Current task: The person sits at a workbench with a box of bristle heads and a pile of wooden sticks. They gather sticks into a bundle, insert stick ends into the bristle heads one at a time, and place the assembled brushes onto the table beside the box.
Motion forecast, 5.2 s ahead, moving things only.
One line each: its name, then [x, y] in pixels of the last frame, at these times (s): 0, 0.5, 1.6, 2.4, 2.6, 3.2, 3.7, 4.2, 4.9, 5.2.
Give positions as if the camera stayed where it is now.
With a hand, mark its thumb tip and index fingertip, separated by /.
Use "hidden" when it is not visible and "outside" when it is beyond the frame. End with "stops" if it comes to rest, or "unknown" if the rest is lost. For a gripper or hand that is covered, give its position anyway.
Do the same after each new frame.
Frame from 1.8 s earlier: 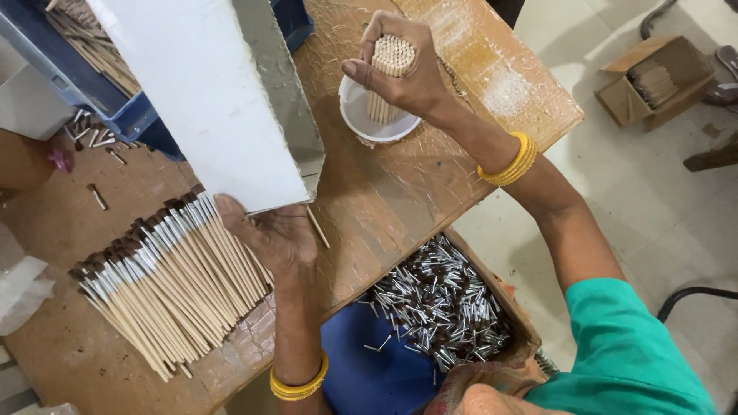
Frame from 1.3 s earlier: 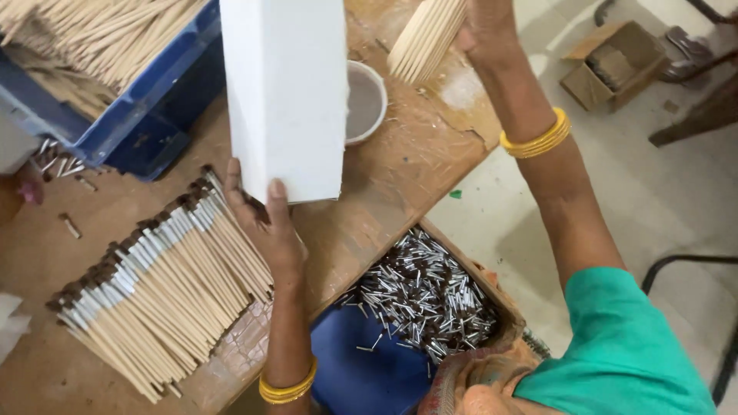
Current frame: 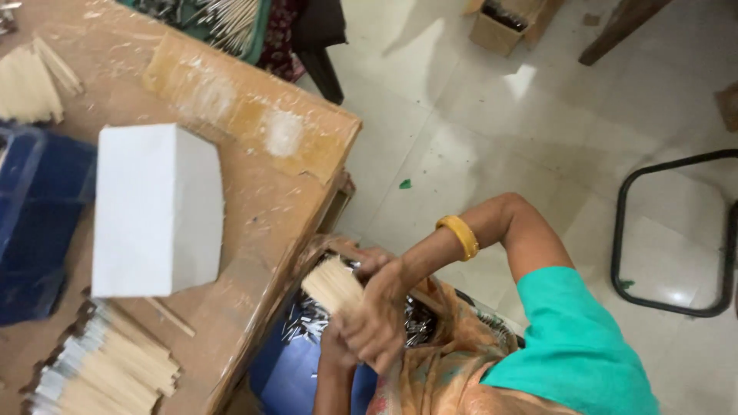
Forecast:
bundle of wooden sticks: [343, 297] [354, 349] [311, 370] [303, 385] [303, 388] [313, 384] [302, 393] [303, 393] [323, 380] [307, 383]
blue crate of bristle heads: [340, 332] [332, 324] [285, 350] stops
wooden brush stick: hidden hidden hidden [310, 371] [307, 379] [289, 389] [289, 389] [289, 389] [289, 389] hidden
bristle head: hidden hidden hidden [290, 326] [291, 333] [272, 371] stops
bristle head: hidden hidden hidden hidden hidden hidden [290, 332] [299, 346] [289, 356] [289, 356]
left hand: [334, 314]/[349, 307] [366, 340]/[369, 331] [325, 361]/[317, 355] [319, 375]/[317, 367] [322, 382]/[318, 372] [330, 372]/[316, 372] [319, 378]/[312, 372] [319, 379]/[315, 370] [340, 370]/[334, 369] [325, 368]/[320, 362]
right hand: [359, 340]/[356, 343] [366, 280]/[357, 242] [328, 306]/[300, 290] [284, 321]/[285, 322] [285, 329]/[287, 334] [302, 327]/[291, 315] [286, 326]/[288, 326] [289, 339]/[295, 339] [285, 308]/[281, 302] [290, 326]/[290, 325]

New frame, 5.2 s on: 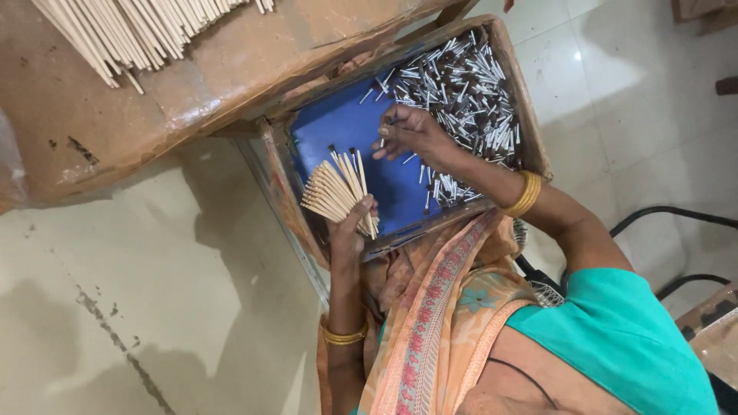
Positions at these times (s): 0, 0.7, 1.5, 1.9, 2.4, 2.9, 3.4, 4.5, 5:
bundle of wooden sticks: [338, 197] [358, 191] [336, 196] [364, 203] [337, 195] [344, 195] [333, 205] [350, 205] [335, 201]
wooden brush stick: hidden hidden [362, 196] [372, 171] [363, 191] hidden hidden hidden hidden
left hand: [369, 199]/[363, 191] [380, 200]/[371, 188] [362, 197]/[361, 187] [372, 204]/[359, 193] [366, 199]/[355, 189] [375, 198]/[368, 192] [357, 207]/[345, 199] [372, 210]/[356, 197] [363, 207]/[350, 198]
right hand: [384, 130]/[381, 130] [383, 147]/[385, 148] [375, 127]/[373, 132] [392, 118]/[377, 122] [386, 105]/[385, 99] [379, 146]/[379, 151] [387, 106]/[380, 95] [387, 132]/[390, 122] [382, 118]/[379, 108]

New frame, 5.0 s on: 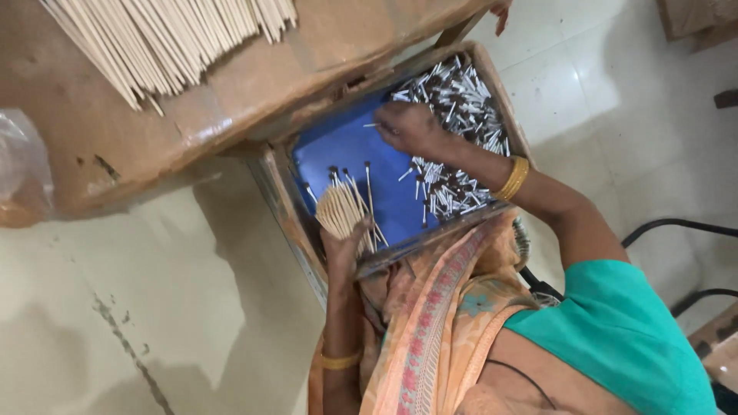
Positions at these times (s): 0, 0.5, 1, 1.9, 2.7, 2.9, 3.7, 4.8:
bundle of wooden sticks: [341, 213] [353, 204] [347, 210] [353, 203] [347, 209] [353, 209] [343, 218] [346, 212]
wooden brush stick: hidden hidden hidden hidden [381, 184] [395, 189] [525, 206] [525, 206]
bristle head: hidden hidden hidden hidden hidden hidden [406, 108] outside
left hand: [368, 218]/[355, 210] [377, 203]/[366, 193] [368, 217]/[355, 209] [380, 208]/[372, 198] [375, 211]/[372, 201] [383, 212]/[377, 203] [369, 228]/[358, 224] [371, 218]/[362, 216]
right hand: [383, 133]/[380, 125] [404, 145]/[397, 139] [397, 139]/[395, 129] [383, 158]/[384, 161] [386, 147]/[385, 152] [390, 161]/[390, 166] [409, 124]/[401, 110] outside

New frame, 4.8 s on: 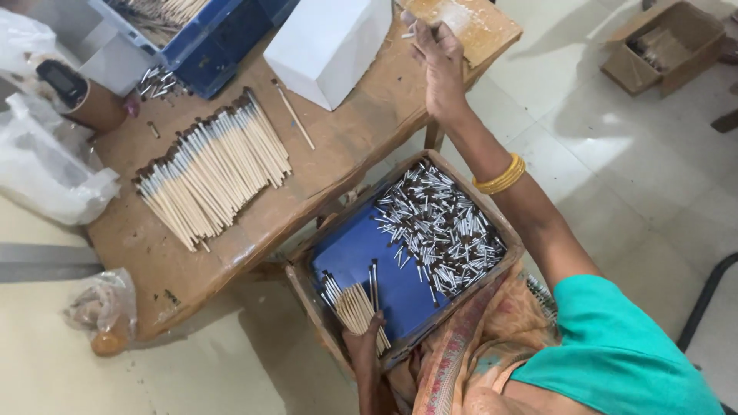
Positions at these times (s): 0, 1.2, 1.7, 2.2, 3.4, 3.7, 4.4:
bundle of wooden sticks: [357, 312] [339, 285] [349, 280] [368, 293] [357, 304] [364, 304] [360, 313]
left hand: [380, 312]/[373, 313] [363, 291]/[355, 287] [370, 286]/[354, 276] [388, 292]/[391, 294] [380, 301]/[373, 296] [385, 298]/[383, 294] [381, 312]/[375, 312]
right hand: [419, 27]/[414, 37] [176, 85]/[163, 84] [390, 221]/[387, 216] [386, 239]/[385, 242] [385, 241]/[386, 238] [379, 245]/[381, 249] [392, 256]/[381, 248]

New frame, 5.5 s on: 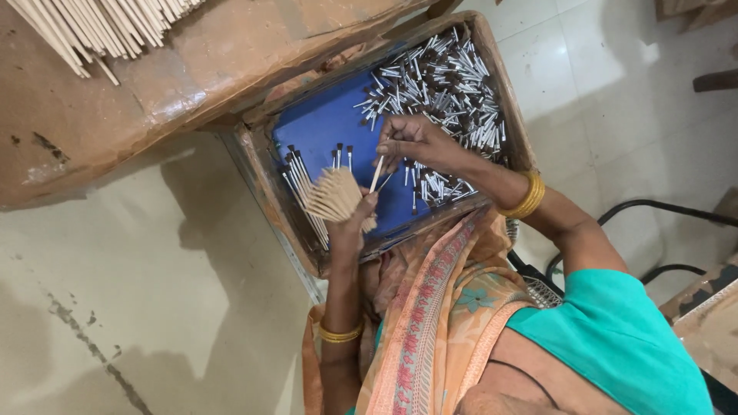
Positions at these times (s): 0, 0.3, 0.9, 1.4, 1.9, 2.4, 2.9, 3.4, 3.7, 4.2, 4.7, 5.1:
bundle of wooden sticks: [338, 198] [346, 214] [332, 197] [364, 208] [321, 209] [330, 197] [361, 211] [323, 212] [322, 207] [375, 216] [330, 204] [346, 194]
left hand: [371, 200]/[364, 191] [366, 213]/[352, 204] [362, 197]/[356, 192] [369, 208]/[360, 198] [351, 207]/[345, 199] [358, 198]/[357, 189] [367, 205]/[355, 193] [351, 213]/[344, 206] [350, 206]/[347, 195] [374, 209]/[361, 198] [354, 209]/[344, 203] [373, 199]/[369, 190]
right hand: [382, 147]/[382, 152] [364, 132]/[364, 125] [373, 127]/[368, 133] [379, 151]/[379, 154] [378, 108]/[365, 105] [375, 142]/[375, 146] [368, 142]/[372, 146] [348, 123]/[348, 117] [362, 135]/[360, 139] [376, 153]/[378, 158] [381, 124]/[368, 98] [384, 128]/[382, 132]

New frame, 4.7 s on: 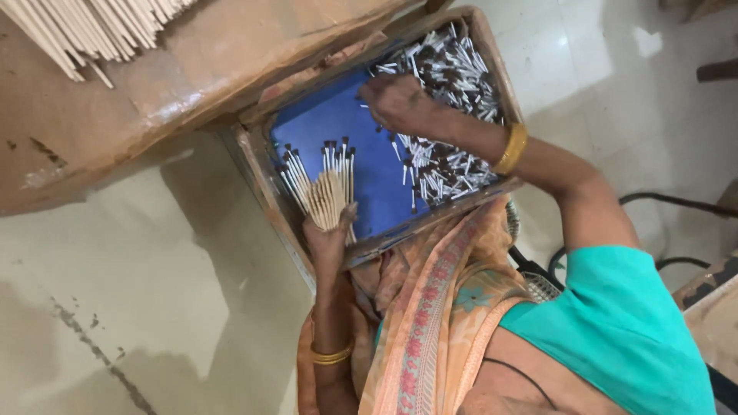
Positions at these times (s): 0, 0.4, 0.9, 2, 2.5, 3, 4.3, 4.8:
bundle of wooden sticks: [326, 202] [343, 191] [346, 194] [331, 198] [379, 205] [324, 205] [318, 200] [330, 193]
left hand: [351, 206]/[341, 200] [370, 196]/[366, 187] [378, 197]/[366, 184] [368, 200]/[362, 191] [379, 203]/[361, 193] [353, 204]/[347, 196] [348, 197]/[336, 186] [359, 195]/[357, 186]
right hand: [377, 120]/[363, 93] [379, 124]/[377, 128] [381, 129]/[378, 135] [383, 143]/[383, 146] [381, 145]/[384, 150] [368, 119]/[370, 115] [378, 89]/[371, 87] [372, 122]/[372, 129]

